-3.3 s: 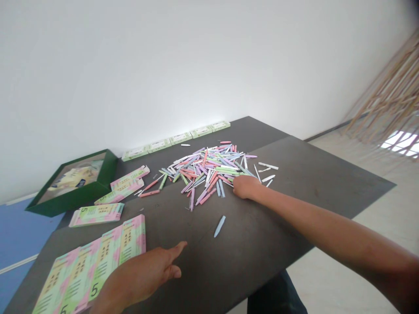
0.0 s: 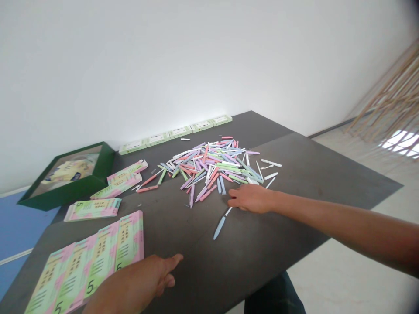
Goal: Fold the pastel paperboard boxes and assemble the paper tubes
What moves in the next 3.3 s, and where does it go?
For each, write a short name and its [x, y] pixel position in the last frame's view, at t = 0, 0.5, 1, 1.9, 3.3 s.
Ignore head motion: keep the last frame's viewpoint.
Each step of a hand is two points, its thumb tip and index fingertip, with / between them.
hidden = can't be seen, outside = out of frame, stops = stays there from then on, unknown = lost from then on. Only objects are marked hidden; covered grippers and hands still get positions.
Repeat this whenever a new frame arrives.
light blue tapered pen barrel: [219, 228] [217, 230] [212, 226] hidden [174, 244]
white pen refill: [228, 211] [229, 205] [229, 198] [229, 198] hidden
right hand: [238, 208]/[233, 205] [229, 227]/[221, 221] [221, 222]/[218, 218] [180, 245]/[178, 238] [199, 204]/[195, 202]

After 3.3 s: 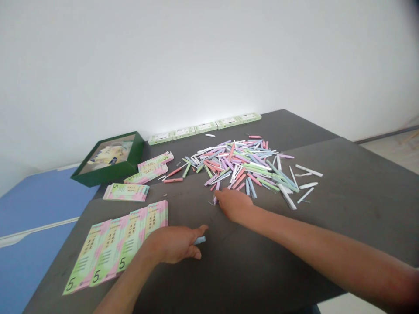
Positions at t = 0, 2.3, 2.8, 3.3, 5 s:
right hand: [222, 203]/[218, 200] [215, 208]/[214, 201] [209, 203]/[211, 201] [212, 200]/[214, 198] [227, 206]/[226, 203]

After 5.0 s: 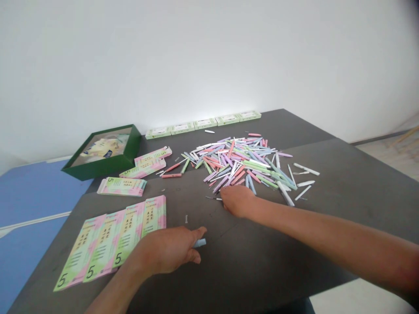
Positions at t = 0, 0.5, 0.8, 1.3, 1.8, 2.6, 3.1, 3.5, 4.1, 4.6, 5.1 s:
light blue pen tube: hidden hidden hidden hidden hidden [221, 180] [224, 181] [224, 186] hidden hidden [213, 235]
white pen refill: [219, 199] [218, 200] [215, 200] [212, 200] [212, 197] [212, 190] [215, 191] [211, 187] [213, 233] [205, 235] [208, 238]
left hand: [196, 258]/[204, 231] [196, 260]/[203, 231] [195, 260]/[203, 232] [195, 260]/[203, 233] [194, 261]/[203, 233] [192, 259]/[206, 237] [192, 259]/[206, 240] [191, 255]/[203, 232] [191, 254]/[203, 240] [194, 254]/[193, 255] [192, 256]/[196, 254]
right hand: [226, 202]/[225, 199] [226, 204]/[224, 201] [223, 202]/[222, 199] [215, 201]/[214, 196] [212, 203]/[212, 195] [213, 182]/[213, 178] [215, 183]/[208, 169] [216, 191]/[209, 189] [222, 237]/[218, 233] [214, 242]/[209, 236] [216, 244]/[200, 232]

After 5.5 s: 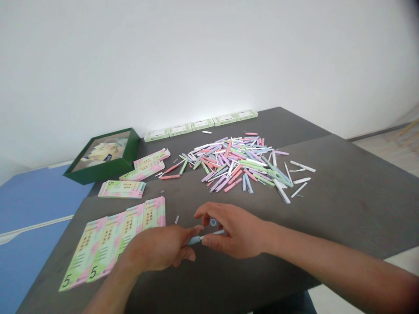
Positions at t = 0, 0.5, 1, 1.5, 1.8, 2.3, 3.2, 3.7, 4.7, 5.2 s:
light blue tapered pen barrel: [194, 241] [192, 242] [184, 243] [159, 253] [159, 251] [167, 250] [172, 251] [174, 253] [176, 252] [178, 227]
light blue pen tube: [213, 222] [232, 227] [229, 204] [223, 195] [220, 190] [215, 183] [219, 201] [221, 194] [221, 196] [217, 185]
white pen refill: [215, 234] [209, 235] [201, 235] [178, 241] [178, 240] [185, 241] [189, 243] [191, 245] [192, 244] [192, 219]
left hand: [189, 256]/[200, 241] [189, 257]/[202, 235] [175, 258]/[194, 230] [151, 265]/[170, 236] [151, 263]/[169, 234] [158, 262]/[178, 236] [164, 262]/[183, 241] [167, 263]/[186, 240] [169, 263]/[186, 245] [178, 235]/[186, 216]
right hand: [206, 244]/[197, 220] [223, 235]/[221, 235] [228, 210]/[220, 207] [181, 223]/[174, 218] [180, 225]/[180, 220] [207, 189]/[204, 182] [215, 187]/[214, 192] [214, 191]/[212, 183] [211, 190]/[209, 186] [213, 189]/[212, 188]

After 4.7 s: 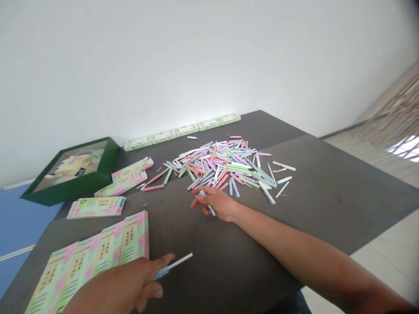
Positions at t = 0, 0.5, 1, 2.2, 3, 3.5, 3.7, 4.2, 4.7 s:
light blue tapered pen barrel: [161, 273] [163, 244] [177, 231] [182, 236] [185, 218] [185, 217] [187, 217] [190, 214] [183, 217]
light blue pen tube: [208, 204] [204, 193] [204, 193] [204, 206] hidden hidden hidden hidden [192, 216]
white pen refill: [180, 261] [179, 233] [191, 221] [196, 227] [196, 210] [195, 211] [196, 210] [200, 207] [193, 211]
left hand: [152, 288]/[173, 263] [163, 254]/[172, 230] [178, 243]/[184, 218] [185, 251]/[191, 226] [186, 230]/[189, 206] [186, 231]/[190, 211] [188, 230]/[190, 222] [190, 229]/[193, 223] [185, 231]/[192, 219]
right hand: [198, 200]/[195, 195] [199, 197]/[198, 197] [199, 199]/[197, 197] [201, 188]/[201, 200] [191, 199]/[188, 207] [189, 203]/[187, 212] [189, 207]/[186, 214] [191, 203]/[188, 213] [190, 221]/[187, 219]

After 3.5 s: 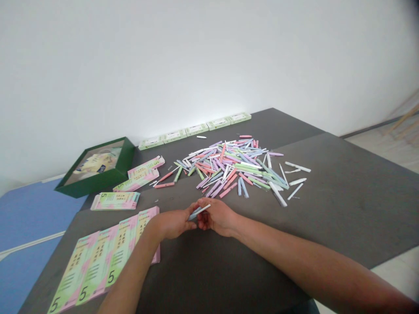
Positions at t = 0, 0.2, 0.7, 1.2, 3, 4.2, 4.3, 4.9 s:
light blue tapered pen barrel: [194, 215] [196, 214] [198, 211] [192, 214] hidden [200, 221] [201, 221] [198, 216]
light blue pen tube: hidden hidden hidden [201, 214] [199, 205] [200, 205] [201, 204] [208, 189]
white pen refill: [204, 208] [205, 208] [209, 206] [202, 209] hidden [208, 219] [209, 219] [210, 213]
left hand: [195, 227]/[199, 209] [196, 227]/[199, 219] [198, 226]/[201, 221] [193, 228]/[200, 217] unknown
right hand: [198, 201]/[196, 209] [197, 205]/[195, 211] [199, 201]/[197, 210] [198, 218]/[196, 216] [206, 222]/[202, 217] [207, 224]/[207, 219] [207, 224]/[207, 218] [210, 205]/[208, 202]

